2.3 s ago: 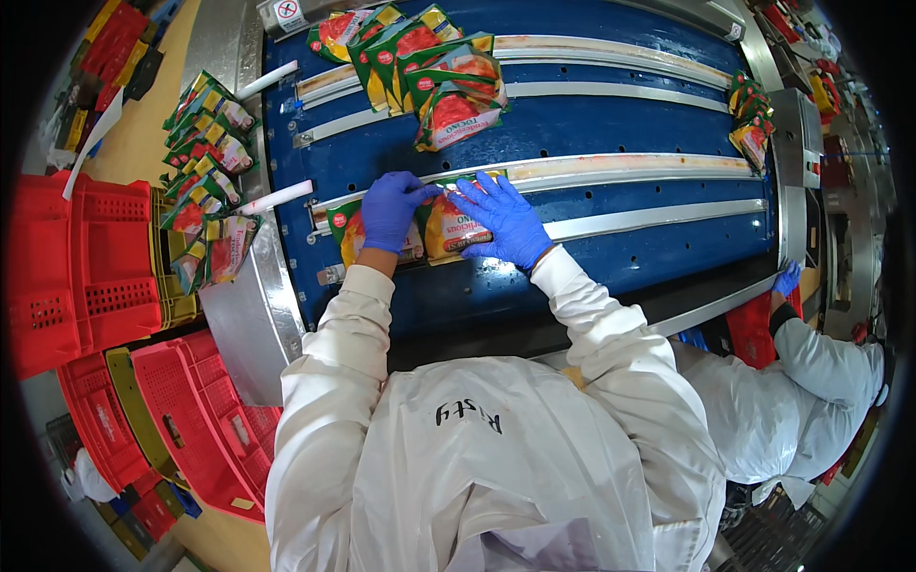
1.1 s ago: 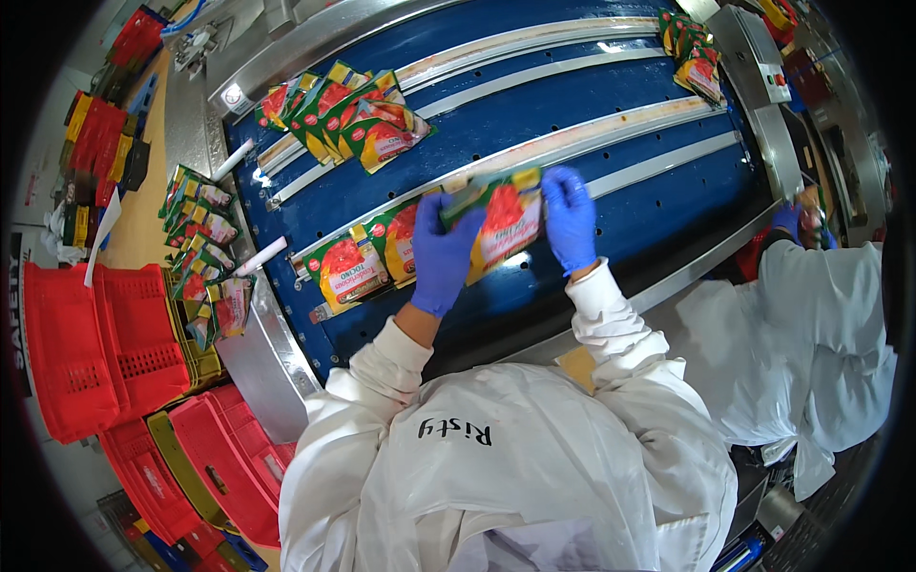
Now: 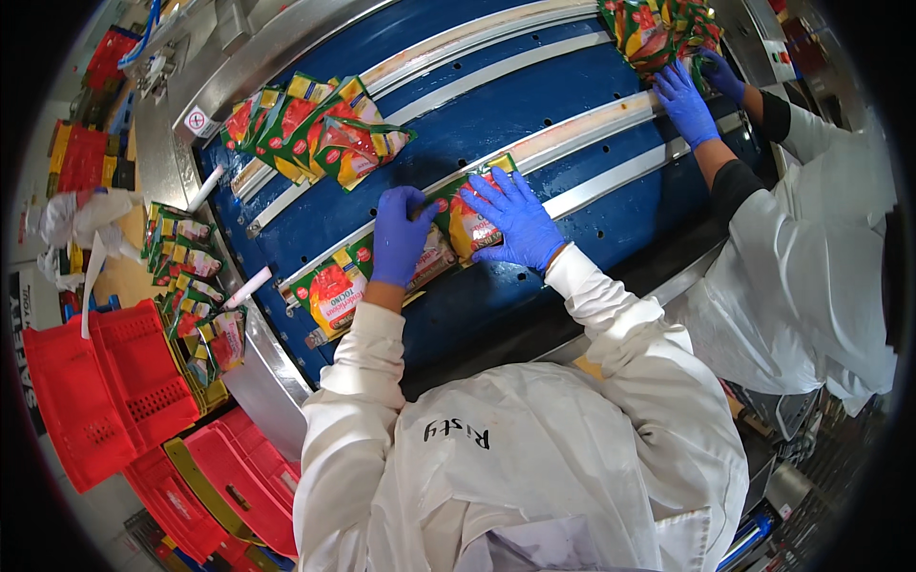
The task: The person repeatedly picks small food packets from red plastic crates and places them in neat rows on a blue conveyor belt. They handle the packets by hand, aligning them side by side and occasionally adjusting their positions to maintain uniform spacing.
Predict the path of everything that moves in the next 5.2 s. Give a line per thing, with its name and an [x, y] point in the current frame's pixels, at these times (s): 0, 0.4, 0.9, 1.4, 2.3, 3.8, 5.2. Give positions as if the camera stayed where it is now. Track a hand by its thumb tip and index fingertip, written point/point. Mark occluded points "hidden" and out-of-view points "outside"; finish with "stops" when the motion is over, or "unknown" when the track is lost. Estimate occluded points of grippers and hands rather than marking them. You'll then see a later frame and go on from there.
green and red tocino packet: [362, 149] [362, 149] [362, 149] [355, 153] [557, 169] stops
green and red tocino packet: hidden hidden [337, 123] [337, 123] [337, 123] [510, 76] [514, 60]
green and red tocino packet: hidden hidden hidden hidden [303, 120] [303, 120] [418, 103]
left hand: [443, 211]/[422, 193] [420, 272]/[403, 233] [365, 288]/[344, 258] [348, 219]/[300, 199] [524, 163]/[506, 165] [461, 43]/[449, 45] [380, 97]/[368, 101]
right hand: [478, 256]/[465, 195] [436, 274]/[399, 225] [432, 269]/[399, 214] [387, 128]/[382, 117] [573, 141]/[582, 113] [530, 25]/[533, 23] [447, 60]/[447, 56]

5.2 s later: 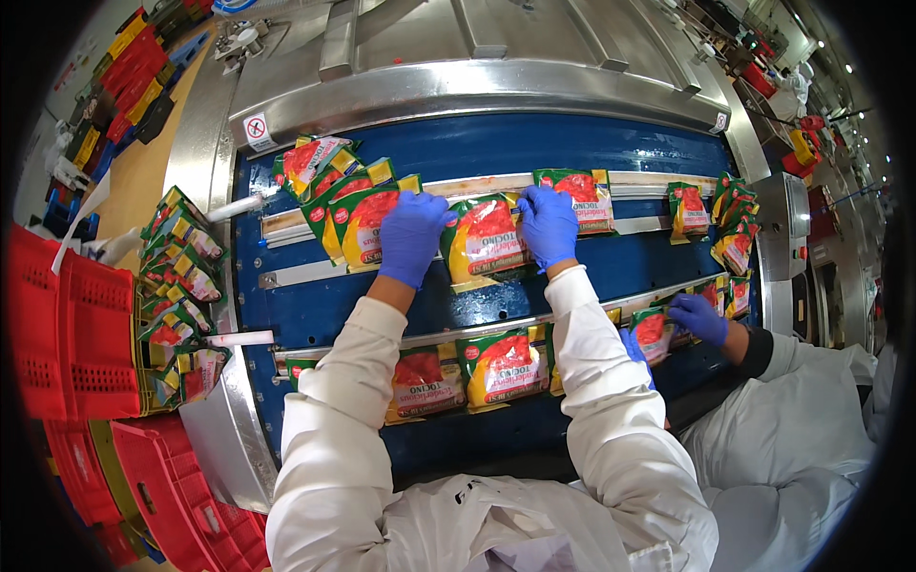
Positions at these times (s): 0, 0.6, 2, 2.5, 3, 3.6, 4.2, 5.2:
green and red tocino packet: [485, 239] [490, 211] hidden hidden hidden hidden hidden hidden
small stack of tocino packets: [359, 217] [359, 217] [218, 429] stops
green and red tocino packet: [312, 164] [312, 164] [325, 163] [268, 259] [347, 266] [328, 250] [305, 244] [314, 241]
green and red tocino packet: hidden hidden [173, 279] [173, 279] [173, 279] [173, 279] [174, 290] [415, 304]
left hand: [451, 213]/[438, 212] [461, 189]/[451, 182] [205, 414]/[183, 419] [276, 278]/[263, 250] [282, 259]/[276, 262] [299, 225]/[291, 228] [201, 250]/[184, 259] [375, 281]/[377, 278]
right hand: [525, 202]/[526, 197] [464, 246]/[485, 189] [335, 158]/[344, 151] [311, 242]/[327, 181] [383, 231]/[379, 227] [358, 209]/[363, 205] [319, 270]/[317, 244] [451, 275]/[456, 269]

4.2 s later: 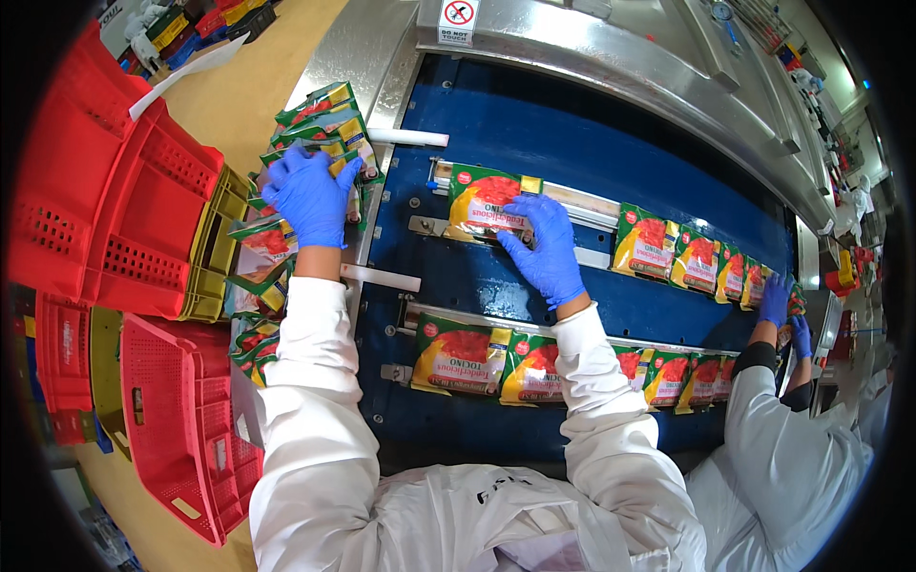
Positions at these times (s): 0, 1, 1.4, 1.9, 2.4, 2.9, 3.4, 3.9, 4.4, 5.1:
green and red tocino packet: [308, 193] [565, 298] [569, 227] [574, 222] [565, 209] [565, 209] hidden hidden hidden hidden
empty pinkish-red plastic crate: [189, 422] [189, 422] [189, 422] [189, 422] [189, 422] [209, 397] [193, 439] [233, 539] [225, 532] [267, 493]
left hand: [355, 161]/[327, 164] [546, 266]/[544, 264] [546, 184]/[544, 181] [484, 228]/[487, 198] [274, 504]/[261, 493] [203, 496]/[206, 489] [213, 526]/[209, 517] outside [291, 569]/[290, 565] [323, 513]/[321, 514]
right hand: [500, 236]/[512, 211] [599, 283]/[602, 279] [605, 213]/[616, 202] [554, 250]/[575, 203] [472, 373]/[458, 348] [308, 436]/[293, 425] [239, 470]/[197, 458] [260, 529]/[236, 529] [314, 481]/[286, 464] [325, 483]/[297, 456]

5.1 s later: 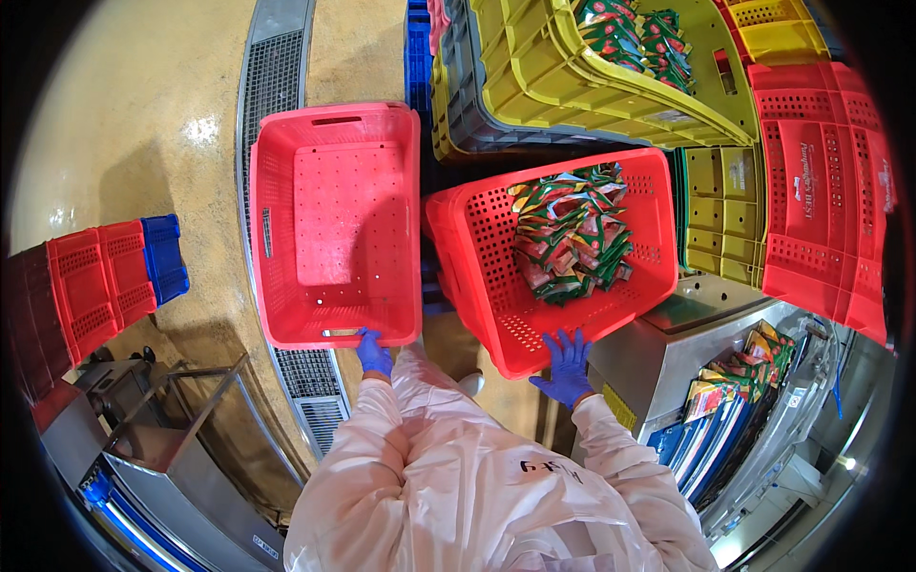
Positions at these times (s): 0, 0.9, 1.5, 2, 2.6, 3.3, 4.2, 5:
empty pinkish-red plastic crate: [341, 226] [343, 125] [394, 136] stops
large bunch of tocino packets: [572, 257] [572, 257] [543, 234] [524, 247] [644, 378] [733, 452] [733, 443] [733, 443]
green and red tocino packet: hidden hidden hidden hidden hidden hidden [705, 488] [697, 511]
left hand: [377, 332]/[365, 325] [350, 209]/[340, 220] [535, 243]/[555, 207] [536, 244]/[521, 233] [674, 390]/[665, 381] [754, 464]/[761, 457] [687, 452]/[697, 454] [688, 491]/[707, 479]
right hand: [531, 382]/[548, 336] [529, 374]/[534, 333] [542, 258]/[526, 265] [529, 269]/[525, 270] [641, 417]/[637, 407] [726, 486]/[725, 472] [695, 491]/[695, 490] [675, 513]/[679, 509]

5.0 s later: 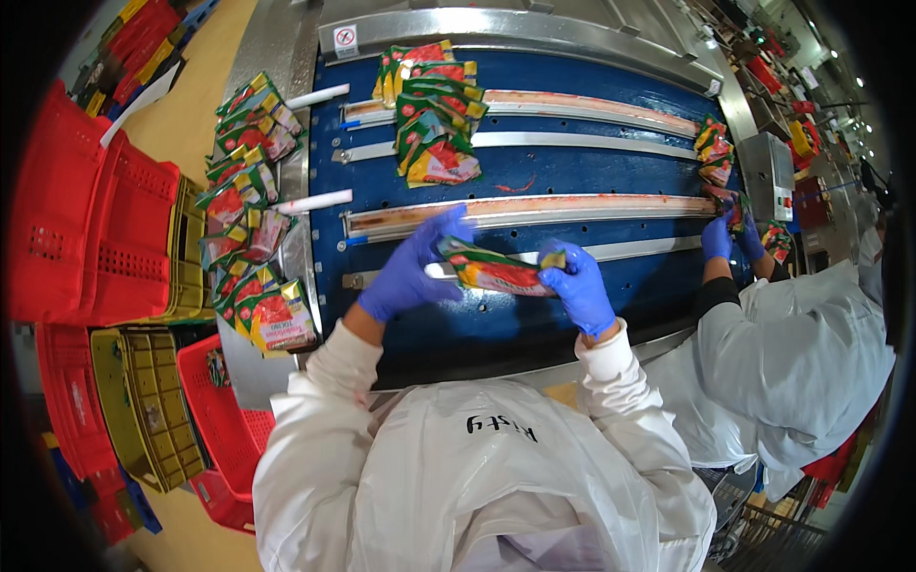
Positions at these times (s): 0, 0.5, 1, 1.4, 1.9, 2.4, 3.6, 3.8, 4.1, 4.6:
green and red tocino packet: [497, 269] [417, 290] [412, 268] [404, 249] stops
green and red tocino packet: [441, 162] [441, 162] [441, 162] [441, 162] [435, 158] [501, 250] [490, 234] stops
green and red tocino packet: hidden hidden hidden hidden hidden [437, 149] [508, 170] [559, 241] [554, 237] [552, 229]
left hand: [461, 276]/[455, 209] [371, 275]/[374, 274] [374, 244]/[369, 242] [395, 240]/[384, 225] [429, 203]/[409, 174] [468, 230]/[467, 224] [496, 182]/[489, 172] [539, 234]/[531, 223] [528, 221]/[515, 217] [464, 154]/[450, 136]
right hand: [536, 277]/[538, 254] [448, 263]/[450, 264] [447, 241]/[453, 234] [422, 259]/[420, 224] [466, 163]/[470, 153] [534, 213]/[533, 209] [538, 169]/[537, 162] [587, 214]/[583, 213] [582, 221]/[591, 221] [529, 205]/[533, 185]

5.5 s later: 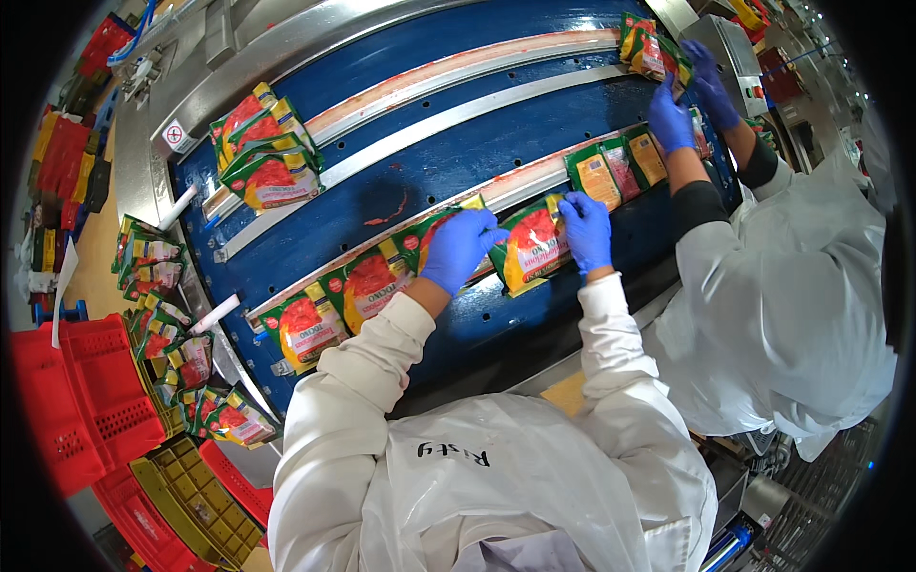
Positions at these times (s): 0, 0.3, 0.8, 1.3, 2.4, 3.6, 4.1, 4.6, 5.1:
green and red tocino packet: [531, 245] [525, 214] [531, 208] stops
green and red tocino packet: [278, 179] [278, 179] [277, 181] [362, 157] [451, 86] stops
green and red tocino packet: hidden hidden hidden [269, 169] [265, 176] [357, 119] stops
green and red tocino packet: hidden hidden hidden hidden [263, 139] [265, 151] [310, 215] [325, 205] [310, 170]
left hand: [503, 234]/[490, 228] [497, 200]/[483, 195] [269, 178]/[237, 180] [315, 174]/[306, 176] [256, 193]/[236, 191] [269, 186]/[245, 167] [322, 295]/[295, 279] [290, 203]/[282, 200] [268, 145]/[253, 139]
right hand: [560, 204]/[563, 200] [537, 193]/[549, 164] [353, 174]/[350, 159] [387, 117]/[386, 108] [299, 175]/[293, 156] [278, 121]/[282, 118] [300, 182]/[307, 178] [341, 154]/[343, 150] [313, 181]/[296, 135]

